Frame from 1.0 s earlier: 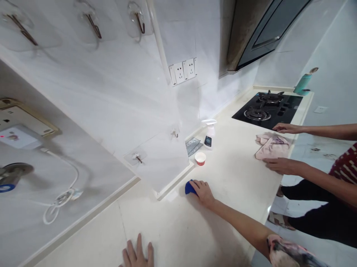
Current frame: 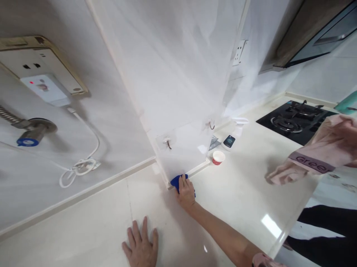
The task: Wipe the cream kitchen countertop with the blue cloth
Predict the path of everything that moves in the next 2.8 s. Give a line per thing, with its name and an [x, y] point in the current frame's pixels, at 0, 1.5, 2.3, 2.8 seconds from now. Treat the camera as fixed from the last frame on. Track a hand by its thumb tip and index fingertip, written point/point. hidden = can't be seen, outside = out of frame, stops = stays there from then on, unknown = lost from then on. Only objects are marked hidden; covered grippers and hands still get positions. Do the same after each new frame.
blue cloth: [180, 183] [244, 218] [223, 224] [243, 196]
right hand: [178, 188]/[180, 177] [239, 230]/[234, 212] [216, 240]/[214, 219] [236, 198]/[236, 186]

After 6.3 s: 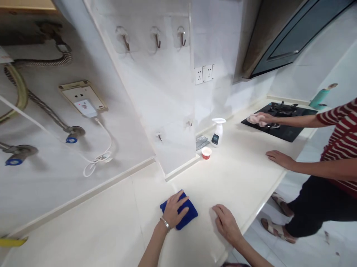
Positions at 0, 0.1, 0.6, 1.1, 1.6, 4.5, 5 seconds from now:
blue cloth: [180, 210] [182, 208] [192, 217] [204, 201] [202, 204] [202, 183] [206, 172]
left hand: [184, 205]/[185, 196] [172, 201]/[171, 195] [187, 216]/[184, 216] [200, 216]/[202, 210] [152, 217]/[141, 212] unknown
right hand: [220, 218]/[212, 208] [220, 218]/[212, 209] [204, 212]/[202, 193] [216, 209]/[207, 201] [209, 219]/[201, 209] [203, 185]/[199, 177] [201, 177]/[202, 166]

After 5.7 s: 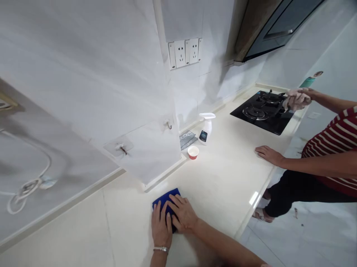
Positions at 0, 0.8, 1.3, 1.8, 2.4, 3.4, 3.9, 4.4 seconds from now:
blue cloth: [167, 207] [196, 194] [136, 241] [130, 184] [126, 199] outside [205, 233] [139, 248]
left hand: [166, 217]/[165, 204] [197, 204]/[196, 196] [136, 258]/[134, 240] [129, 194]/[129, 183] [126, 209]/[127, 200] outside/[170, 260] [203, 242]/[202, 233] [145, 258]/[139, 247]
right hand: [172, 220]/[166, 203] [200, 201]/[196, 186] [147, 241]/[134, 225] [136, 187]/[132, 177] [130, 202]/[125, 192] [176, 264]/[159, 259] [211, 237]/[204, 226] [146, 246]/[132, 243]

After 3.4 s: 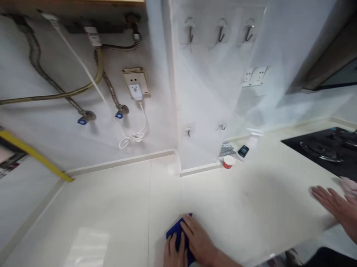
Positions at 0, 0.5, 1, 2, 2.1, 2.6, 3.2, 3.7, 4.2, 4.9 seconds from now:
blue cloth: [182, 237] [224, 232] [167, 210] outside outside outside [211, 228] [167, 210] [168, 173] [167, 161]
left hand: [187, 246]/[188, 232] [220, 238]/[221, 230] [169, 221]/[166, 210] outside outside outside [212, 247]/[211, 231] [165, 229]/[169, 213] [164, 182]/[168, 172] [165, 169]/[168, 161]
right hand: [191, 241]/[180, 226] [228, 241]/[225, 225] [171, 213]/[165, 202] outside outside [158, 263]/[141, 256] [218, 241]/[213, 222] [170, 219]/[167, 203] [170, 176]/[169, 168] [170, 165]/[168, 159]

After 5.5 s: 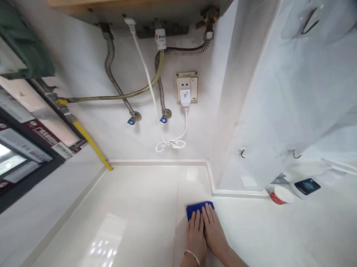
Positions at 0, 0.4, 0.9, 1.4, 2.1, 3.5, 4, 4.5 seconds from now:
blue cloth: [200, 212] [199, 223] [188, 174] [165, 177] outside [212, 230] [246, 253] outside
left hand: [199, 232]/[203, 215] [200, 246]/[203, 228] [186, 185]/[188, 175] [160, 188]/[165, 178] outside unknown
right hand: [208, 224]/[202, 208] [206, 233]/[200, 214] [190, 178]/[190, 170] [166, 182]/[166, 172] outside [206, 250]/[208, 223] outside/[244, 251] outside

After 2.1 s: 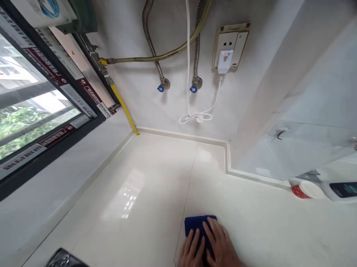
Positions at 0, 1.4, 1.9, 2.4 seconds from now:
blue cloth: [201, 233] [220, 197] [248, 220] outside
right hand: [210, 246]/[204, 224] [211, 209]/[218, 191] [239, 235]/[247, 219] outside

